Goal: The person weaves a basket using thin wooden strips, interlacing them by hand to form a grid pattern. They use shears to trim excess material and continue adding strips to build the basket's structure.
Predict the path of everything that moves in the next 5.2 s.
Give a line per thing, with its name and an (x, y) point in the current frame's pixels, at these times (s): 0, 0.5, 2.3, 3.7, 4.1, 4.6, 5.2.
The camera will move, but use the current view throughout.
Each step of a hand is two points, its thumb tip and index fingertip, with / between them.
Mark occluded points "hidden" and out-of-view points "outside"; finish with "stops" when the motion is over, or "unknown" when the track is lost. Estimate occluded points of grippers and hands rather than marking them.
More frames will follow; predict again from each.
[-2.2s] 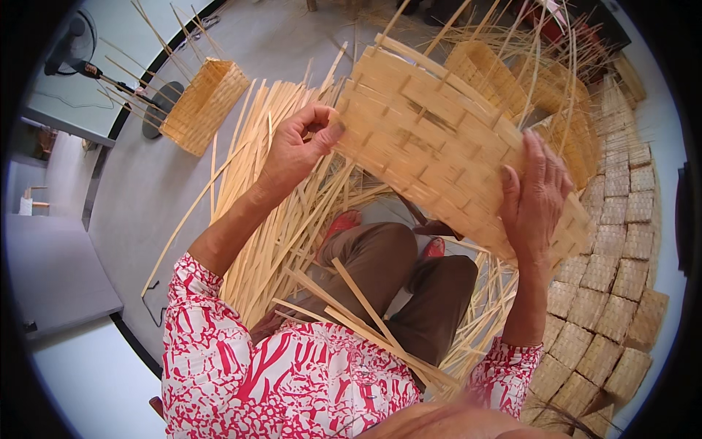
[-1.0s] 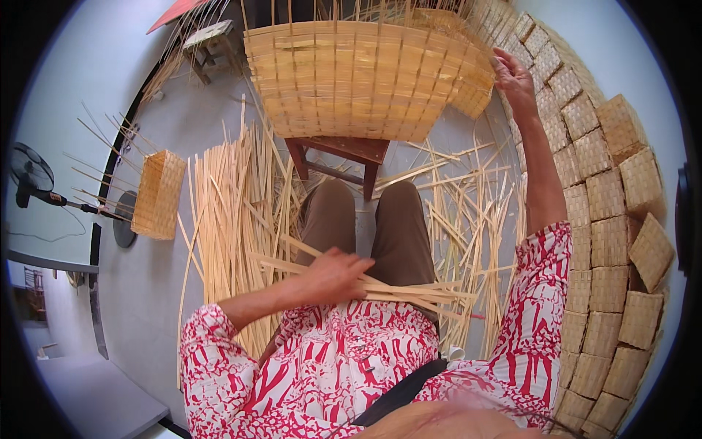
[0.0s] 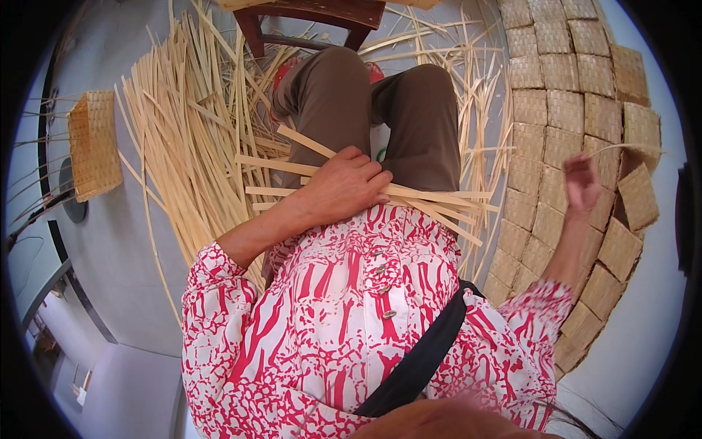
large unfinished woven basket: (318, 3) (318, 3) (318, 3) (318, 3) outside outside outside
long flat bamboo strip: hidden hidden (428, 88) outside (589, 87) outside hidden
thin bamboo offcut: (620, 146) (493, 147) (493, 147) hidden hidden hidden hidden
left hand: (382, 200)/(386, 178) (363, 200)/(381, 165) (401, 55)/(408, 53) outside unknown
right hand: (592, 160)/(589, 155) (457, 192)/(453, 188) (371, 242)/(360, 229) (469, 113)/(435, 130) (575, 83)/(561, 65) unknown

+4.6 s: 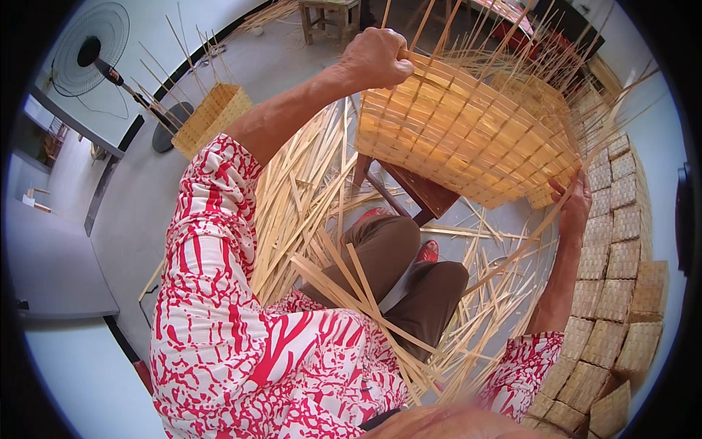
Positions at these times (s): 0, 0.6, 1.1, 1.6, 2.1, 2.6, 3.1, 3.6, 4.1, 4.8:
large unfinished woven basket: (466, 130) (462, 134) (469, 138) (465, 145) (470, 148) (473, 146) (484, 151) (480, 157) (462, 156) (476, 155)
long flat bamboo strip: (570, 189) (585, 194) (579, 188) (584, 174) (578, 189) (579, 182) (578, 184) (556, 194) (548, 112) (566, 137)
left hand: (404, 62)/(395, 61) (404, 51)/(404, 37) (484, 20)/outside (541, 46)/(537, 8) (564, 92)/(567, 71) (583, 110)/(592, 86) (581, 174)/(598, 149) (566, 169)/(572, 171) (541, 187)/(560, 190) (570, 158)/(590, 155)
right hand: (578, 173)/(574, 163) (581, 194)/(569, 189) (572, 194)/(561, 190) (571, 194)/(559, 191) (569, 190)/(558, 185) (572, 194)/(560, 187) (570, 192)/(558, 187) (604, 229)/(611, 212) (573, 158)/(566, 159) (592, 171)/(588, 144)

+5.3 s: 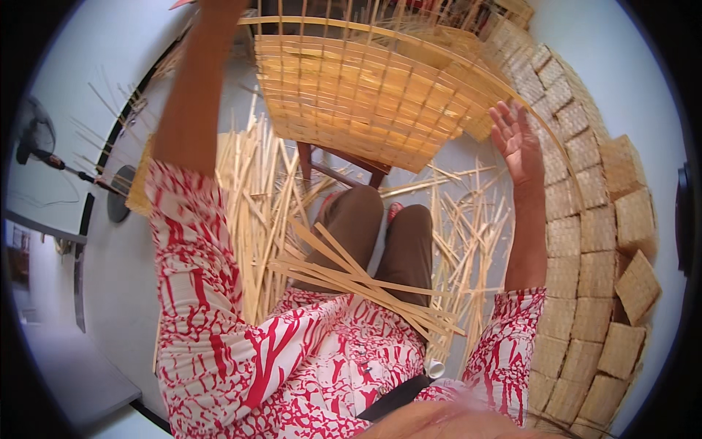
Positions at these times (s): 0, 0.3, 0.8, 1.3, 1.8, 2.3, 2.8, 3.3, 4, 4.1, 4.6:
large unfinished woven basket: (367, 101) (369, 98) (374, 100) (377, 100) (373, 91) (373, 96) (364, 84) (361, 86) (359, 80) (353, 81) (338, 86)
long flat bamboo strip: (461, 60) (422, 42) (377, 41) (414, 57) (442, 56) (452, 62) (430, 57) (418, 56) (387, 46) (377, 44) (359, 39)
right hand: (522, 110)/(511, 101) (514, 86)/(499, 75) (516, 95)/(502, 83) (519, 101)/(510, 89) (511, 101)/(505, 88) (513, 95)/(503, 83) (504, 107)/(498, 97) (511, 119)/(502, 108) (493, 110)/(478, 107) (477, 95)/(466, 97) (482, 123)/(465, 109)

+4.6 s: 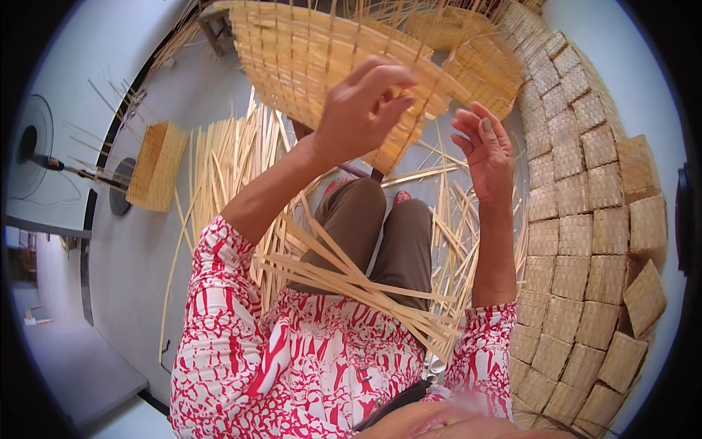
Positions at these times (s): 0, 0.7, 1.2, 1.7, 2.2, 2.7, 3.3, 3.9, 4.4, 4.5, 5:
large unfinished woven basket: (335, 82) (336, 105) (325, 97) (309, 104) (306, 107) (306, 106) (329, 113) (327, 113) (331, 102) (331, 100) (334, 97)
long flat bamboo strip: (356, 31) (306, 41) (322, 20) (313, 27) (323, 23) (330, 15) (345, 23) (340, 17) (348, 8) (347, 6) (357, 3)
left hand: (409, 98)/(413, 79) (296, 67)/(311, 58) (249, 44)/(284, 33) (249, 49)/(289, 30) (283, 55)/(295, 36) (268, 40)/(284, 23) (282, 57)/(307, 33) (299, 54)/(306, 40) (312, 29)/(300, 27) (314, 27)/(300, 26) (326, 20)/(310, 21)
right hand: (493, 120)/(475, 104) (325, 112)/(308, 85) (297, 39)/(293, 27) (295, 43)/(297, 38) (295, 43)/(295, 38) (285, 64)/(303, 27) (284, 73)/(315, 47) (300, 73)/(314, 44) (320, 61)/(332, 37) (324, 59)/(336, 36) (338, 55)/(345, 39)

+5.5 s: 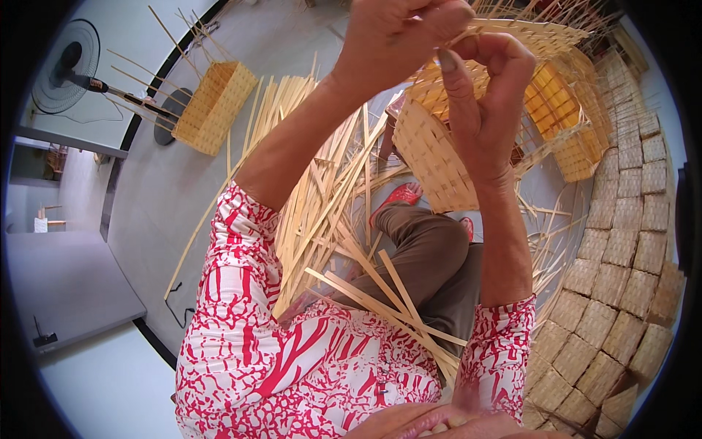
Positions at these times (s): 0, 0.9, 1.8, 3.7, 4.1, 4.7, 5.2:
large unfinished woven basket: (480, 115) (472, 80) (485, 110) (490, 130) (489, 130) (498, 138) (498, 139)
long flat bamboo strip: (526, 25) outside (538, 40) (565, 73) hidden hidden hidden
left hand: (469, 31)/(464, 10) outside (590, 138)/(608, 123) (601, 156)/(625, 124) (602, 158)/(632, 121) (600, 152)/(627, 134) (602, 155)/(634, 131)
right hand: (451, 56)/(482, 44) (561, 174)/(580, 155) (508, 176)/(517, 163) (615, 154)/(602, 136) (614, 153)/(602, 131) (607, 158)/(612, 137) (610, 149)/(612, 149)

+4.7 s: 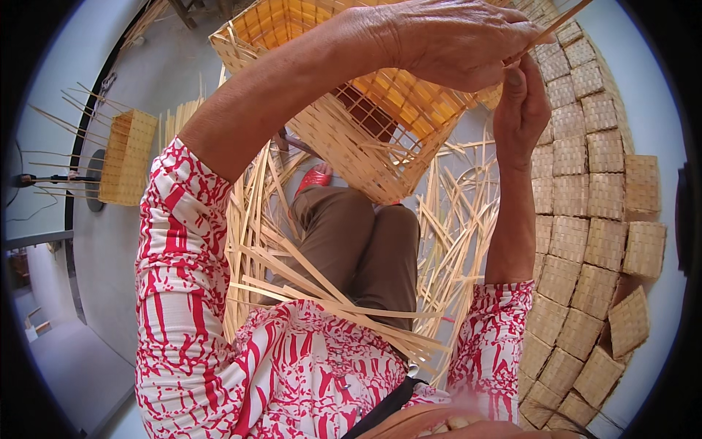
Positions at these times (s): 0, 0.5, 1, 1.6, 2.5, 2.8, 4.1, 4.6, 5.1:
large unfinished woven basket: (356, 93) (358, 95) (359, 100) (363, 99) (359, 97) (374, 70) (393, 54) (356, 39) (327, 30)
long flat bamboo strip: hidden hidden hidden hidden hidden (499, 18) outside hidden hidden
left hand: (494, 61)/(530, 30) (500, 65)/(540, 24) (500, 48)/(535, 15) (504, 51)/(543, 24) (525, 61)/(526, 42) (465, 151)/(479, 98) (284, 71)/(281, 63) unknown
right hand: (510, 66)/(511, 41) (512, 55)/(515, 54) (525, 63)/(514, 55) (523, 63)/(528, 51) (532, 66)/(534, 58) (538, 75)/(541, 67) (483, 140)/(488, 133) (462, 277)/(458, 275) (394, 306)/(390, 303)

